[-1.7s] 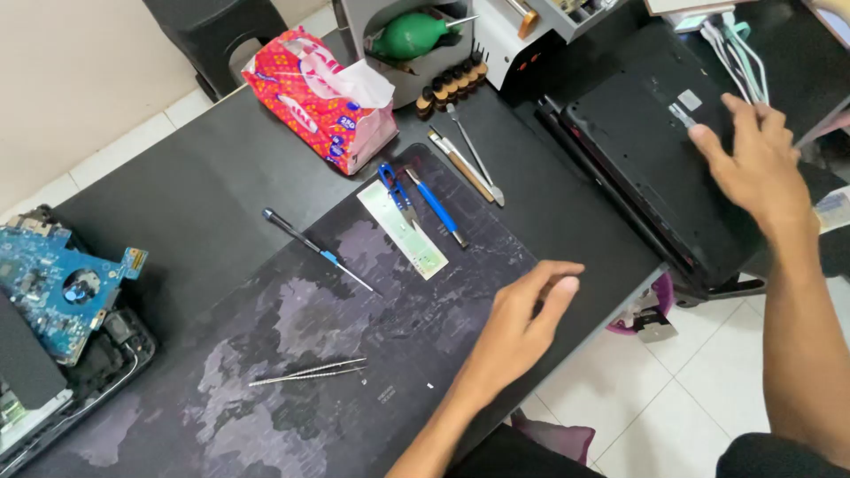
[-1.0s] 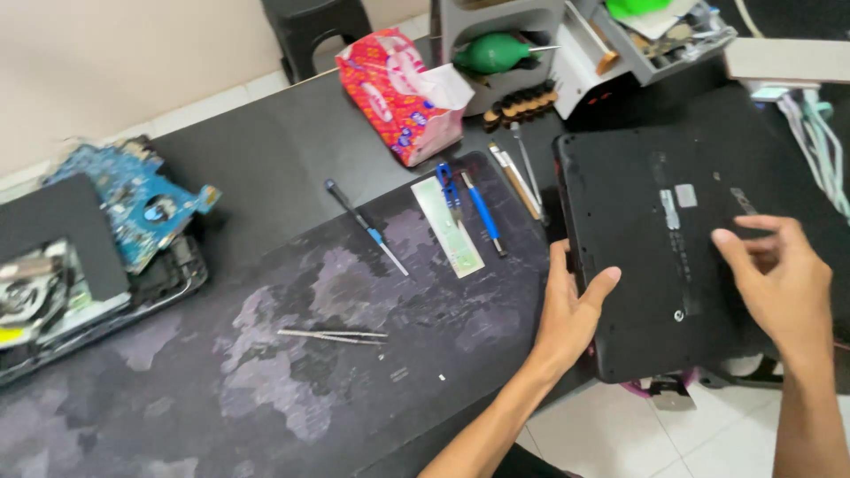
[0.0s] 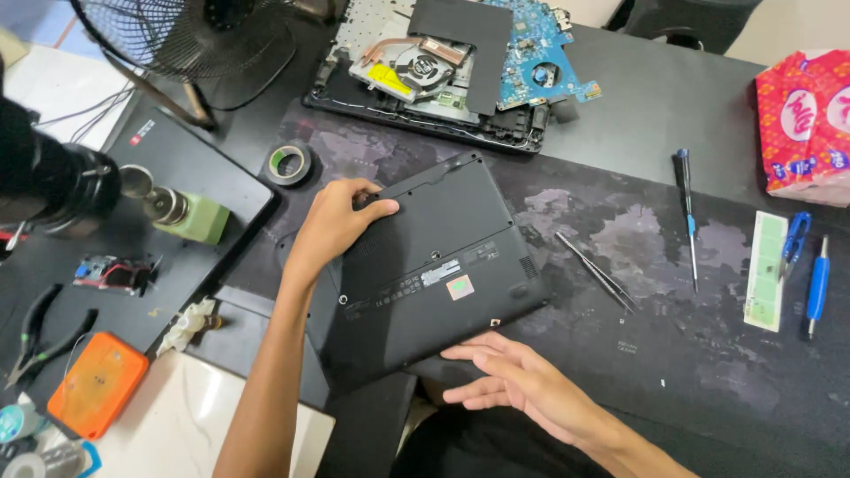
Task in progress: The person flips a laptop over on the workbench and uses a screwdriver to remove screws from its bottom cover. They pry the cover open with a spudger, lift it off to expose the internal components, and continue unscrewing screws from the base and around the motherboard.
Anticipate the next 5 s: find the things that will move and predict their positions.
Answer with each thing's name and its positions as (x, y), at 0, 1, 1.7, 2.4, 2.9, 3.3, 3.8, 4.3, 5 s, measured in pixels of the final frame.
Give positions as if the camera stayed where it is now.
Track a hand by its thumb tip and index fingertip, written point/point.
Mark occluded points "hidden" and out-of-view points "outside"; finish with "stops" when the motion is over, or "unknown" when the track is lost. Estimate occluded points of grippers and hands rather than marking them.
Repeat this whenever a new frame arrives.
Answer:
black laptop with stickers on its underside: (422, 272) (404, 263) stops
black and blue precision screwdriver: (689, 216) (675, 204) (318, 242) (308, 260) (314, 271) (314, 266) (299, 275) (303, 283) (288, 261)
left hand: (394, 207)/(375, 193) (291, 181)/(292, 169) (286, 252)/(290, 239) (290, 274)/(309, 248) (333, 285)/(325, 271) (332, 282)/(325, 273) (334, 289)/(324, 270) (338, 298)/(324, 252) (338, 287)/(322, 282)
right hand: (484, 353)/(456, 350) (668, 187)/(679, 160) (336, 250)/(323, 198) (319, 279)/(309, 238) (316, 310)/(309, 265) (326, 270)/(319, 258) (314, 293)/(302, 270) (312, 301)/(301, 281) (298, 289)/(294, 237)

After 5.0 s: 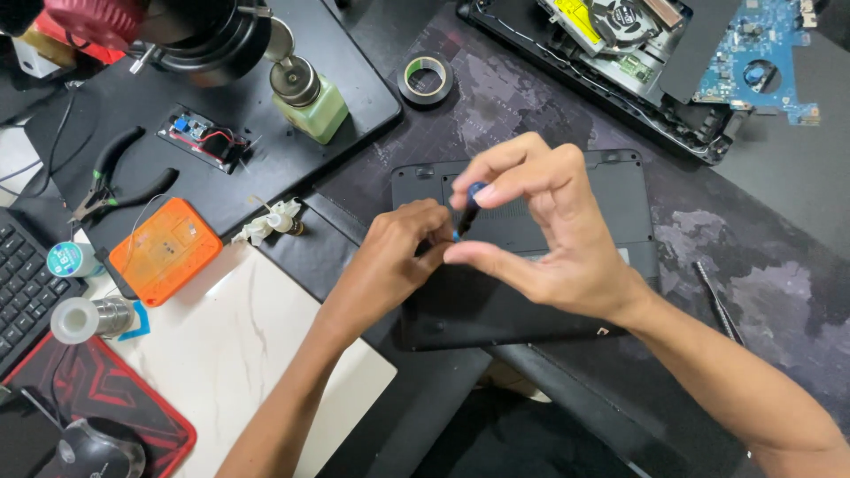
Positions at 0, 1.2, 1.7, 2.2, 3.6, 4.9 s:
black and blue precision screwdriver: (464, 223) outside outside outside (685, 97) (774, 89)
left hand: (459, 251)/(442, 240) (651, 317)/(634, 297) outside outside (419, 123)/(418, 113) (717, 139)/(700, 121)
right hand: (461, 259)/(495, 201) outside outside outside (703, 92)/(827, 24) (784, 86)/(840, 67)

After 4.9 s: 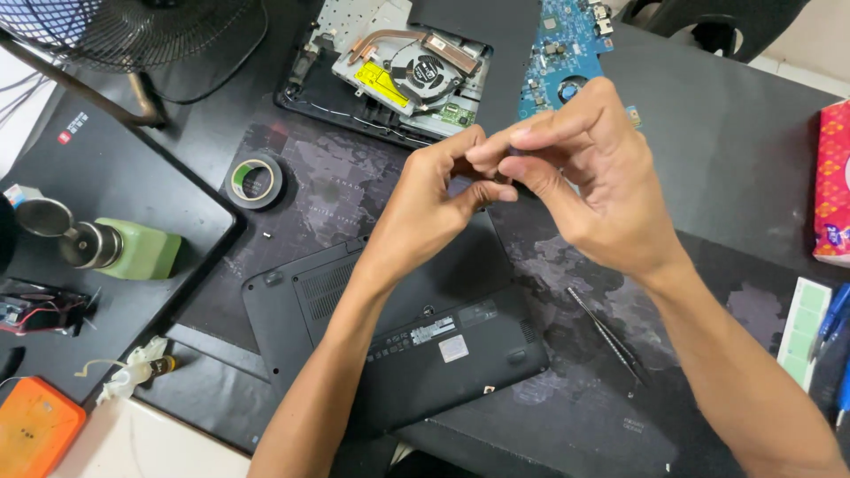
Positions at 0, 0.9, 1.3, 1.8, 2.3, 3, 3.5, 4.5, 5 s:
black and blue precision screwdriver: (502, 166) (506, 157) (508, 150) (512, 162) (506, 159) (529, 139) (542, 144) (441, 205) (318, 238)
left hand: (510, 192)/(488, 180) (526, 187)/(496, 176) (506, 173)/(512, 149) (519, 193)/(488, 162) (513, 189)/(509, 155) (465, 215)/(463, 211) (244, 223)/(248, 213) (300, 221)/(293, 209) (320, 266)/(324, 230)
right hand: (510, 161)/(543, 139) (515, 161)/(544, 137) (520, 150)/(540, 122) (512, 171)/(557, 130) (521, 155)/(547, 113) (569, 118)/(617, 50) (614, 121)/(597, 94) (480, 184)/(526, 162) (332, 228)/(367, 188)

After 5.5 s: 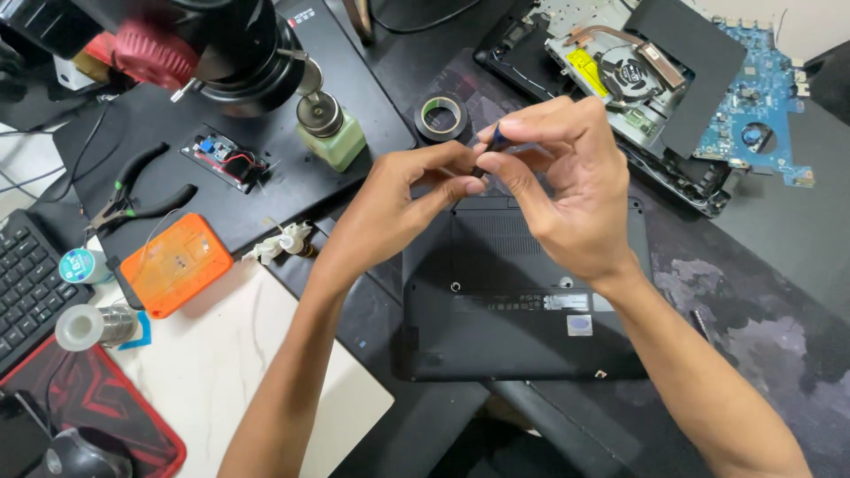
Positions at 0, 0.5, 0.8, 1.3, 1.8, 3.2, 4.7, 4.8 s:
black and blue precision screwdriver: (481, 166) (478, 169) (483, 176) (645, 266) (659, 280) (648, 286) (685, 270) (691, 272)
left hand: (476, 183)/(480, 162) (475, 185)/(473, 173) (472, 195)/(484, 184) (623, 287)/(629, 260) (636, 292)/(644, 274) (647, 309)/(637, 282) (565, 298)/(575, 286) (568, 296)/(573, 287)
right hand: (491, 162)/(518, 138) (487, 165)/(515, 137) (472, 172)/(510, 148) (681, 267)/(743, 226) (684, 290)/(742, 262) (672, 306)/(710, 285) (710, 284)/(798, 240) (720, 284)/(813, 241)

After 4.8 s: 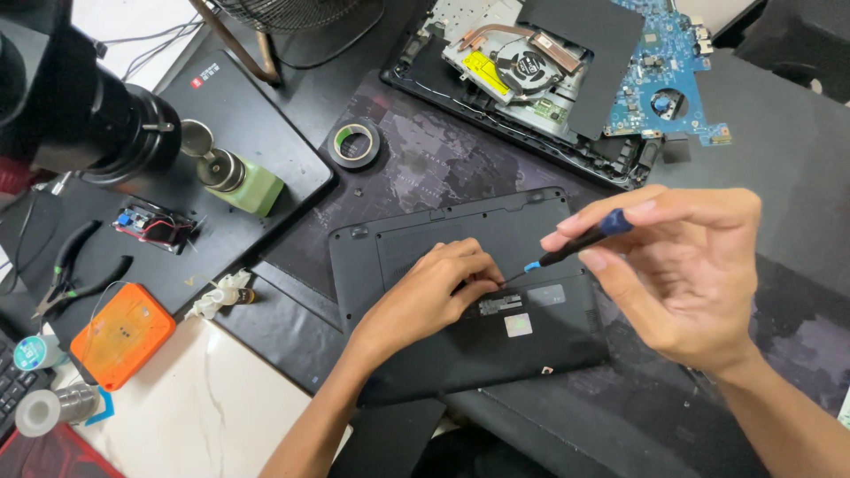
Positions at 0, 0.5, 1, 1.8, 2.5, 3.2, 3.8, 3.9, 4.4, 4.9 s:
black and blue precision screwdriver: (560, 254) (592, 227) (642, 223) (664, 245) (660, 253) (654, 252) (652, 248) (660, 248) (650, 250) (648, 252)
left hand: (490, 291)/(494, 281) (355, 197)/(345, 194) (353, 194)/(361, 180) (637, 252)/(647, 233) (628, 268)/(650, 249) (636, 266)/(648, 251) (648, 268)/(639, 249) (654, 274)/(621, 242) (654, 286)/(645, 242) (654, 273)/(666, 228)
right hand: (592, 259)/(648, 205) (633, 220)/(699, 175) (680, 215)/(764, 173) (688, 255)/(761, 216) (665, 262)/(715, 246) (672, 263)/(733, 239) (676, 250)/(724, 215) (669, 293)/(731, 244) (676, 259)/(735, 234) (678, 257)/(710, 229)

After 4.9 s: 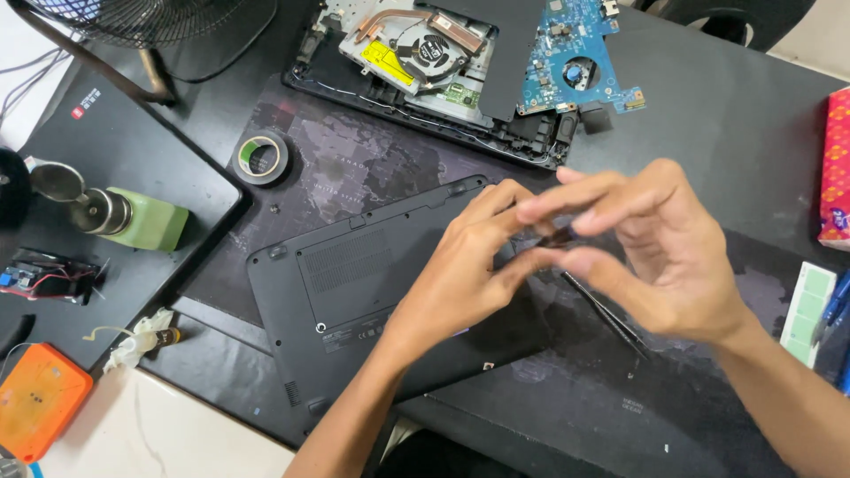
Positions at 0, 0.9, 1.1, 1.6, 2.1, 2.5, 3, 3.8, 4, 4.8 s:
black and blue precision screwdriver: (551, 240) (558, 225) (596, 210) (546, 281) (554, 274) (547, 273) (627, 253) (630, 265) stops
double-ended metal spudger: hidden hidden hidden hidden hidden hidden outside outside outside (711, 199)
left hand: (560, 261)/(566, 214) (501, 272)/(500, 252) (494, 271)/(491, 261) (276, 223)/(268, 220) (269, 216)/(265, 197) (270, 213)/(265, 210) (390, 233)/(370, 193) (681, 370)/(708, 304) (674, 347)/(695, 307) (514, 263)/(484, 204)
right hand: (577, 243)/(597, 213) (578, 233)/(622, 172) (615, 217)/(672, 154) (514, 249)/(510, 209) (512, 237)/(504, 206) (500, 250)/(488, 221) (627, 255)/(620, 218) outside outside (707, 208)/(689, 199)

